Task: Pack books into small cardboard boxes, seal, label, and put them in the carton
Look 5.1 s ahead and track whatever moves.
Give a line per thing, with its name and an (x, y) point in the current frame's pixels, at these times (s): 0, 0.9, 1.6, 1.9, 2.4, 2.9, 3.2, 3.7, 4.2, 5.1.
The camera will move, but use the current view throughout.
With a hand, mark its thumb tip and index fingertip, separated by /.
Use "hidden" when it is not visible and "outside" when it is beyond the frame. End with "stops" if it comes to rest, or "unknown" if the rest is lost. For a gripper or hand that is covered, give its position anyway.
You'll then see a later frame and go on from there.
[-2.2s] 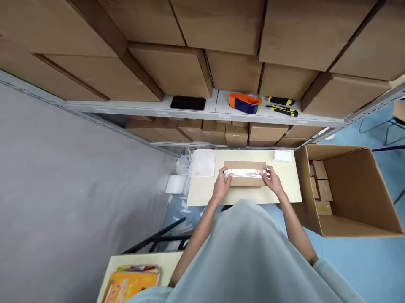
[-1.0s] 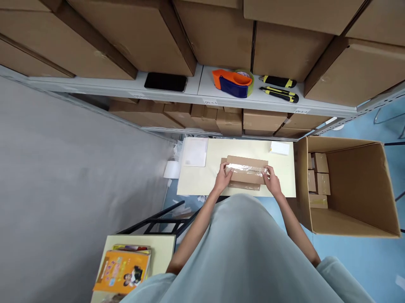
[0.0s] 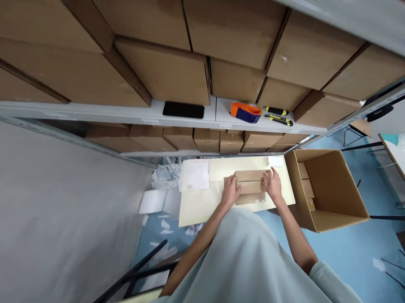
orange and blue tape dispenser: (246, 112) (239, 113) (260, 166) (261, 177) (256, 190) (253, 196) (255, 202) (268, 195) (268, 178) (266, 179)
left hand: (240, 187)/(239, 180) (246, 127)/(250, 120) (260, 177)/(257, 175) (259, 186)/(254, 182) (251, 187)/(251, 185) (244, 191)/(245, 193) (241, 193)/(242, 196) (221, 188)/(220, 190) (229, 181)/(229, 183) (230, 182)/(230, 185)
right hand: (265, 177)/(265, 173) (244, 121)/(244, 118) (258, 172)/(253, 173) (258, 181)/(255, 184) (255, 202)/(254, 191) (254, 208)/(253, 198) (257, 213)/(260, 206) (269, 203)/(279, 202) (267, 183)/(277, 182) (267, 184)/(273, 182)

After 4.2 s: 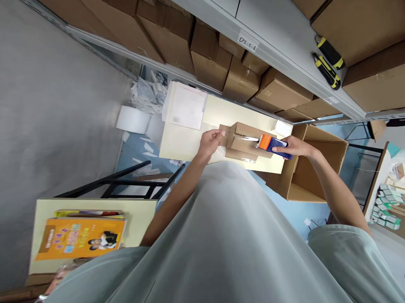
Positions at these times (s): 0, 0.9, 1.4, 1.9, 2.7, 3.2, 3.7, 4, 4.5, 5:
orange and blue tape dispenser: (274, 146) (269, 146) (272, 147) (271, 147) (277, 149) (296, 154) (284, 153) (287, 155) (300, 101) (280, 33)
left hand: (226, 131)/(224, 134) (226, 133)/(225, 136) (231, 134)/(228, 138) (231, 136)/(225, 132) (249, 152)/(244, 129) (253, 153)/(242, 129) (252, 155)/(242, 129) (264, 161)/(263, 136) (288, 141)/(306, 112) (273, 73)/(280, 40)
right hand: (272, 152)/(281, 154) (268, 151)/(273, 152) (274, 153)/(276, 153) (271, 153)/(272, 152) (274, 154)/(278, 156) (294, 159)/(293, 160) (276, 156)/(276, 154) (284, 156)/(286, 156) (300, 114)/(298, 105) (287, 42)/(287, 36)

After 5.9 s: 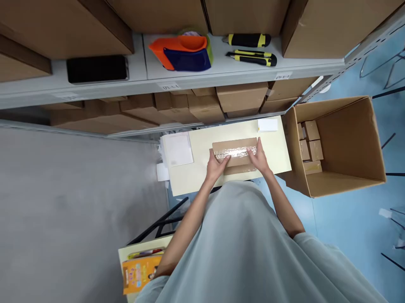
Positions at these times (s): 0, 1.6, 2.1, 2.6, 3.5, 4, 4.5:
small cardboard box: (235, 154) (239, 153) (234, 143) (229, 153) stops
left hand: (228, 155)/(216, 148) (223, 151)/(223, 149) (187, 154)/(199, 147) unknown
right hand: (248, 148)/(259, 135) (253, 146)/(253, 141) (263, 146)/(256, 136) (245, 162)/(245, 156) (245, 156)/(245, 153) (253, 159)/(255, 152) (245, 146)/(248, 142)

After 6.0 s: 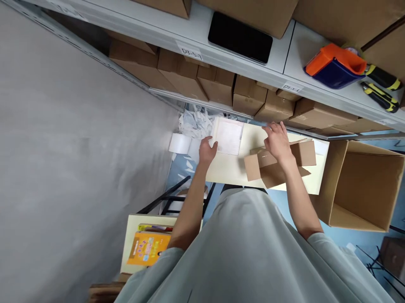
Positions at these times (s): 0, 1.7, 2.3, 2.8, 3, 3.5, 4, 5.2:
stack of thin white books: (227, 136) (219, 137) (294, 172) (323, 170) (317, 161) (292, 165) (276, 165) (302, 171)
left hand: (216, 143)/(213, 138) (216, 136)/(216, 133) (274, 167)/(264, 165) (300, 171)/(288, 162) (297, 166)/(283, 162) (286, 172)/(279, 167) (280, 186)/(277, 175) (269, 182)/(270, 166)
right hand: (265, 138)/(260, 128) (218, 140)/(218, 137) (300, 179)/(288, 167) (327, 174)/(316, 162) (324, 167)/(314, 158) (293, 163)/(285, 160) (279, 163)/(273, 161) (294, 185)/(296, 170)

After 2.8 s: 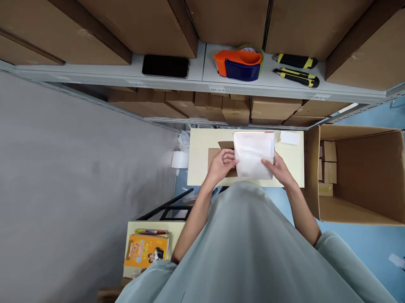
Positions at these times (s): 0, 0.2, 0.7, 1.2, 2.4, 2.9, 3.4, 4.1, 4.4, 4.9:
small cardboard box: (232, 158) (232, 158) (232, 158) (232, 158) (238, 161) stops
stack of thin white books: (254, 155) (248, 148) (239, 157) (235, 161) (238, 159) (238, 159) hidden hidden hidden hidden
left hand: (239, 160)/(234, 155) (241, 157)/(233, 155) (243, 165)/(241, 163) (239, 180)/(238, 171) (229, 178)/(229, 162) (224, 163)/(219, 141) (224, 160)/(224, 160) (224, 158)/(221, 155) (223, 157)/(222, 154) (224, 110)/(226, 102)
right hand: (262, 158)/(260, 150) (259, 152)/(255, 146) (248, 155)/(242, 154) (245, 160)/(241, 158) (256, 178)/(256, 163) (260, 160)/(265, 140) (261, 160)/(261, 159) (262, 159)/(260, 158) (261, 157)/(259, 157) (246, 104)/(245, 96)

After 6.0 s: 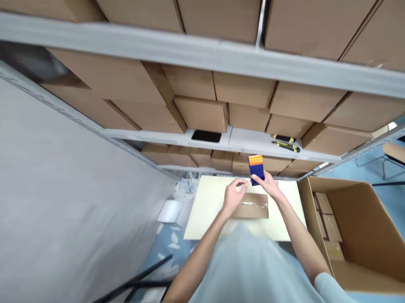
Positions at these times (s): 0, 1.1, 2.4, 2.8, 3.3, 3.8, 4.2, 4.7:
orange and blue tape dispenser: (256, 169) (254, 213) (253, 224) (256, 215) (250, 202) (249, 203) (252, 204) (255, 203)
left hand: (247, 184)/(248, 184) (247, 199)/(247, 198) (238, 213)/(238, 217) (226, 204)/(227, 208) (226, 202)/(226, 205) (231, 204)/(226, 199) (249, 223)/(237, 197) (251, 220)/(238, 195)
right hand: (252, 175)/(253, 176) (250, 222)/(251, 211) (252, 236)/(255, 232) (256, 225)/(264, 225) (248, 209)/(260, 210) (247, 211)/(258, 210) (249, 212)/(259, 211) (253, 211)/(259, 210)

